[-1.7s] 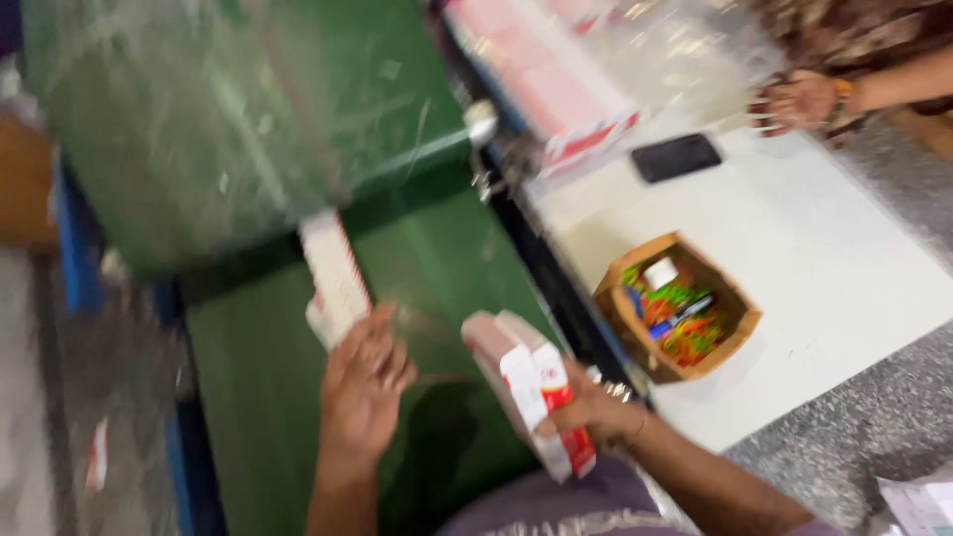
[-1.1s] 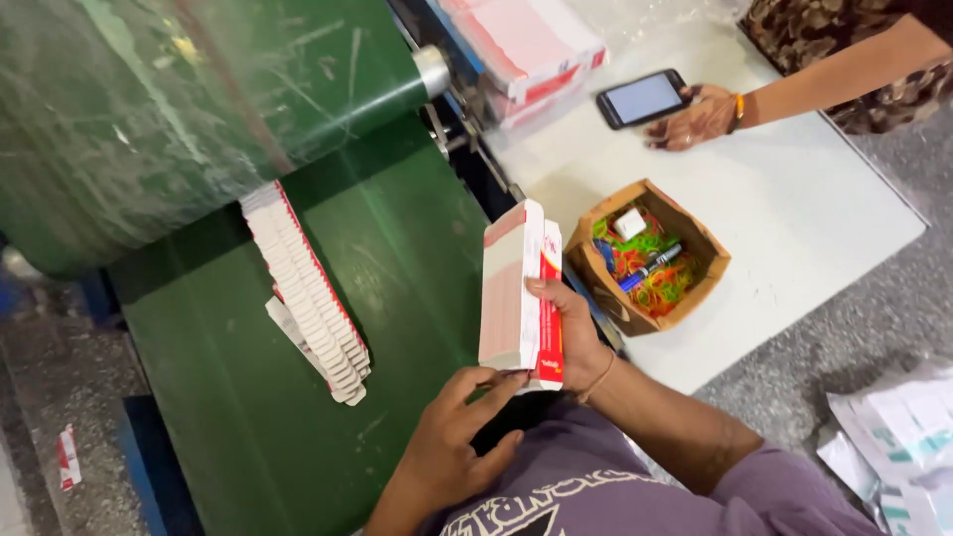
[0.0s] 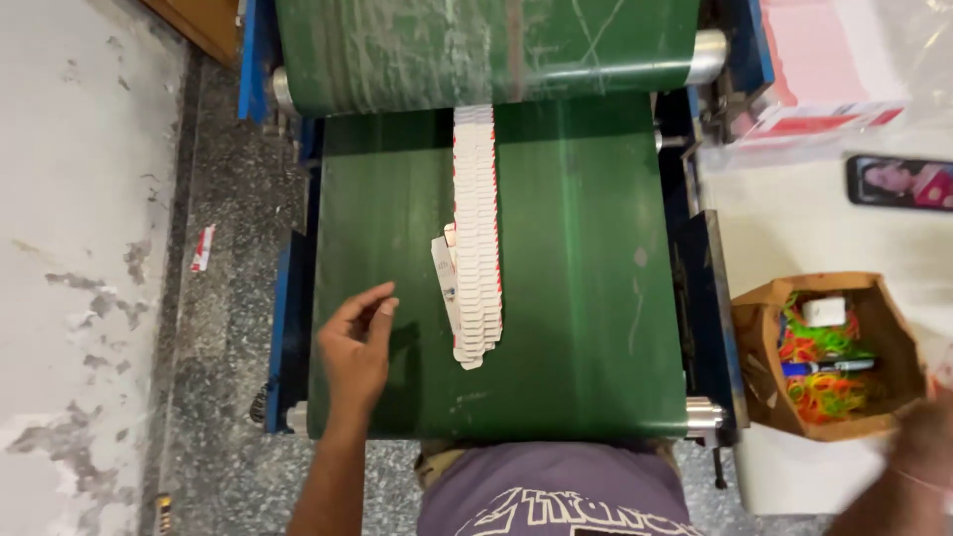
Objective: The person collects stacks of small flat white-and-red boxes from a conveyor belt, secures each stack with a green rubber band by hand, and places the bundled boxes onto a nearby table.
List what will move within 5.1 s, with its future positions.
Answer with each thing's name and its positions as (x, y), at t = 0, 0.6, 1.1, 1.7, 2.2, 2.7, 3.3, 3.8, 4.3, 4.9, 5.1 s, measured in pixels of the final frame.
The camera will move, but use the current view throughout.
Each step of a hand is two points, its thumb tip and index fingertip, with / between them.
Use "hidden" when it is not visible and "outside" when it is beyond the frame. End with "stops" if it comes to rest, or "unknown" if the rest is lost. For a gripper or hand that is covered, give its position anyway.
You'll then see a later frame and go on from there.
stack of flat white-and-red boxes: (474, 246) (488, 222) (500, 196) (483, 204) (487, 210) (488, 216) (490, 227) (490, 224) (492, 270) (582, 180) (589, 181)
left hand: (403, 314)/(403, 298) (480, 247)/(491, 235) (478, 193)/(486, 177) (467, 211)/(464, 192) (476, 212)/(469, 188) (478, 226)/(470, 199) (482, 240)/(468, 212) (485, 239)/(464, 205) (485, 306)/(473, 252) (559, 277)/(566, 169) (568, 265)/(577, 146)

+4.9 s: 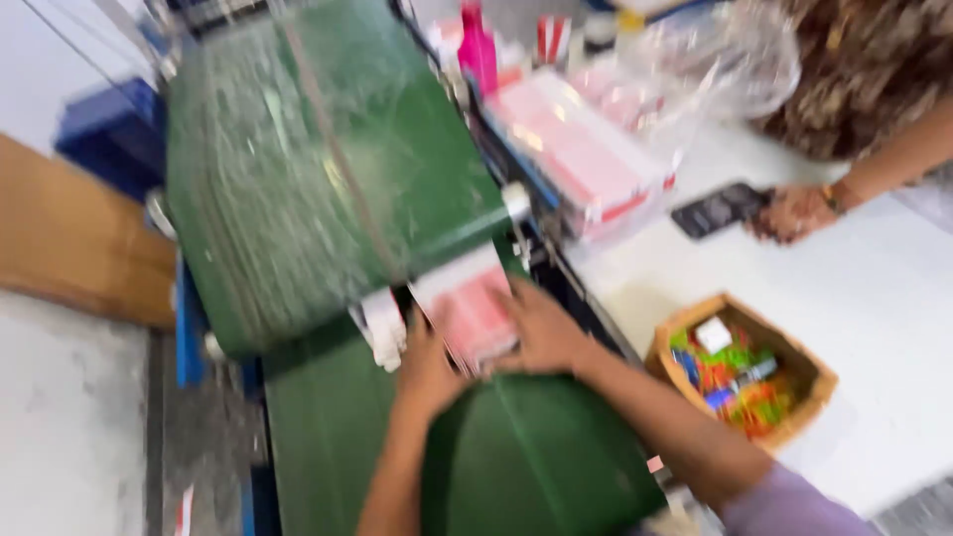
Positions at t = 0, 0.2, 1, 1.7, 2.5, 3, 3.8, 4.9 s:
stack of flat white-and-red boxes: (469, 310) (475, 309) (496, 340) (564, 474) (678, 464) (598, 430) (585, 374) hidden
left hand: (492, 393)/(458, 303) (496, 379)/(458, 283) (496, 400)/(436, 319) (501, 384)/(502, 372) (672, 384)/(665, 379) (548, 414)/(546, 412) (588, 494)/(596, 450) (387, 441)/(372, 419)
right hand: (492, 374)/(491, 288) (487, 374)/(483, 280) (517, 377)/(509, 310) outside/(561, 430) (727, 517)/(662, 414) (632, 456)/(581, 414) (601, 360)/(569, 365) unknown

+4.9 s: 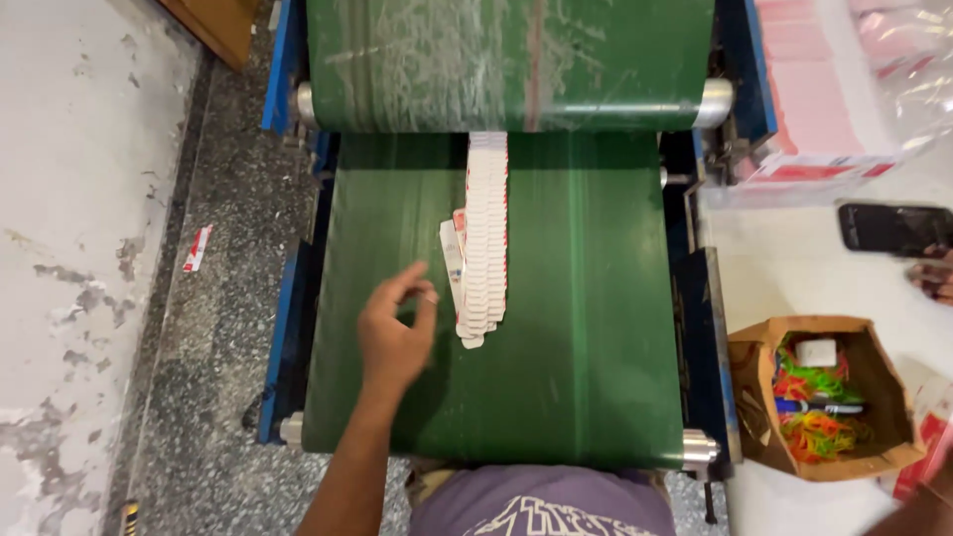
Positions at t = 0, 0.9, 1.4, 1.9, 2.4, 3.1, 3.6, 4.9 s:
stack of flat white-and-red boxes: (479, 241) (491, 209) (485, 211) (483, 214) (483, 217) (482, 223) (481, 229) (487, 216)
left hand: (434, 300)/(425, 272) (481, 189)/(475, 170) (479, 200)/(474, 173) (478, 207)/(472, 181) (477, 211)/(470, 188) (479, 226)/(468, 199) (481, 242)/(469, 208) (484, 198)/(465, 170)

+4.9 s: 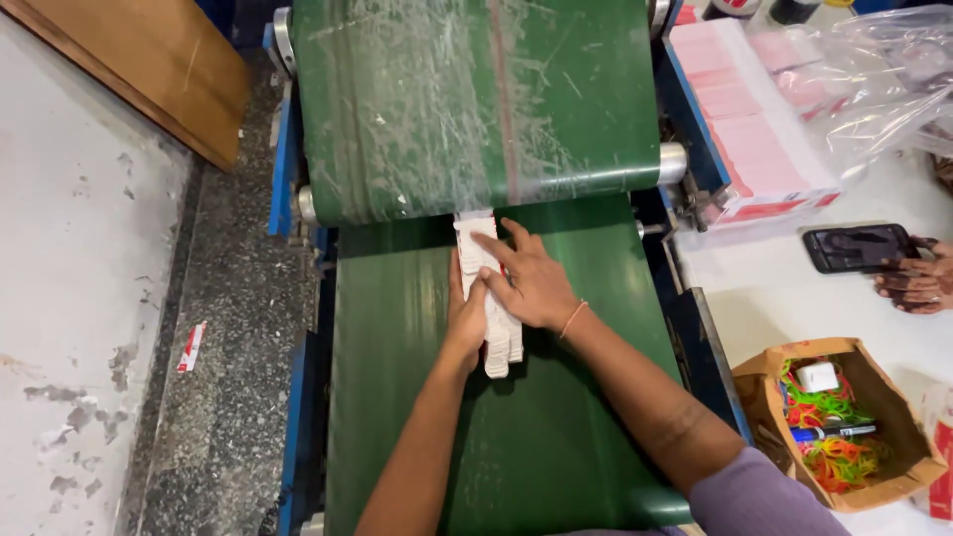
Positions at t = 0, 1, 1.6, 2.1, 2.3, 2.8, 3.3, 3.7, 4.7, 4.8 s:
stack of flat white-and-red boxes: (487, 290) (614, 272) (608, 249) (697, 404) (720, 417) outside outside (851, 447) (869, 352) (874, 378)
left hand: (481, 274)/(460, 250) (556, 366)/(542, 259) (574, 336)/(562, 248) (557, 445)/(558, 367) (556, 444)/(554, 364) (819, 470)/(828, 459) (782, 418)/(776, 410) (611, 426)/(616, 422) outside/(683, 462) (641, 503)/(645, 453)
right hand: (485, 275)/(480, 232) (566, 348)/(588, 264) (552, 270)/(592, 234) (607, 452)/(596, 395) (613, 465)/(606, 399) outside/(723, 471) outside/(734, 446) (711, 521)/(647, 434) (734, 374)/(684, 357) (818, 407)/(780, 382)

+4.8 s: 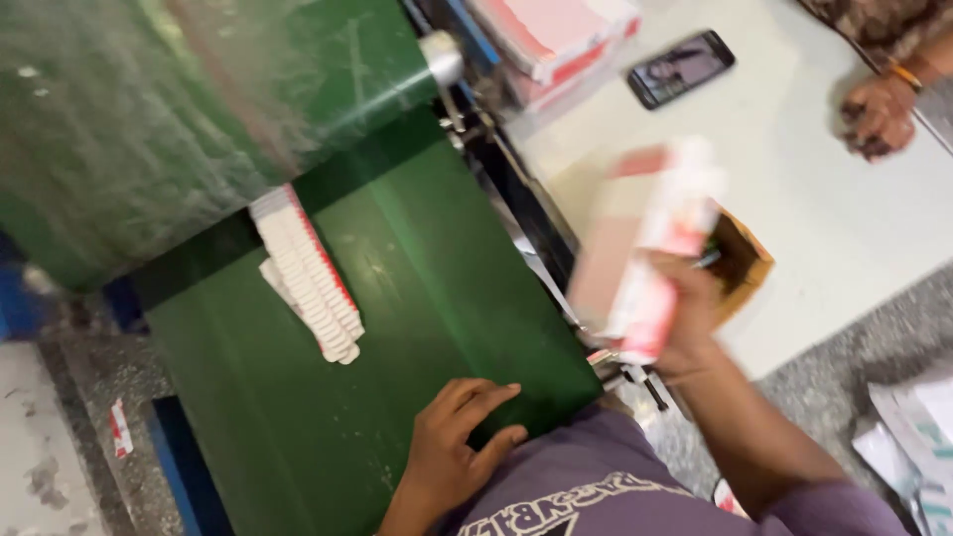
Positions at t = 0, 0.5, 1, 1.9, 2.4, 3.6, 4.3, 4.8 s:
stack of flat white-and-red boxes: (648, 250) (795, 246) outside outside outside outside hidden hidden
stack of flat white-and-red boxes: (308, 277) (308, 277) (308, 277) (319, 253) (310, 254) (315, 274) (313, 283) (316, 296)
left hand: (525, 431)/(513, 384) (512, 406)/(505, 379) (291, 389)/(263, 371) (313, 246)/(299, 230) (308, 253)/(297, 234) (315, 277)/(305, 258) (319, 297)/(306, 276) (325, 314)/(310, 291)
right hand: (666, 257)/(635, 243) (777, 244)/(803, 245) (635, 198)/(661, 160) (314, 248)/(317, 204) (315, 264)/(319, 223) (326, 291)/(330, 249) (332, 311)/(336, 266) (338, 327)/(342, 283)

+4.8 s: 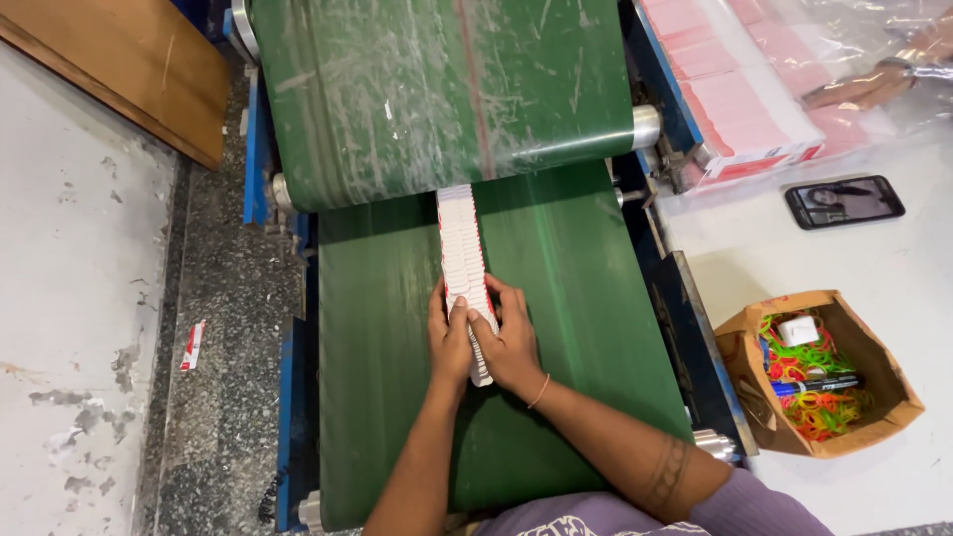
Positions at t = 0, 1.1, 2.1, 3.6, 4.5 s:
stack of flat white-and-red boxes: (466, 280) (467, 289) (494, 350) (569, 351) (775, 459)
left hand: (459, 299)/(450, 276) (466, 320)/(448, 293) (486, 417)/(468, 367) (557, 365)/(529, 289) (831, 415)/(839, 407)
right hand: (473, 312)/(488, 277) (480, 328)/(496, 281) (505, 376)/(506, 312) (590, 387)/(572, 323) outside/(714, 416)

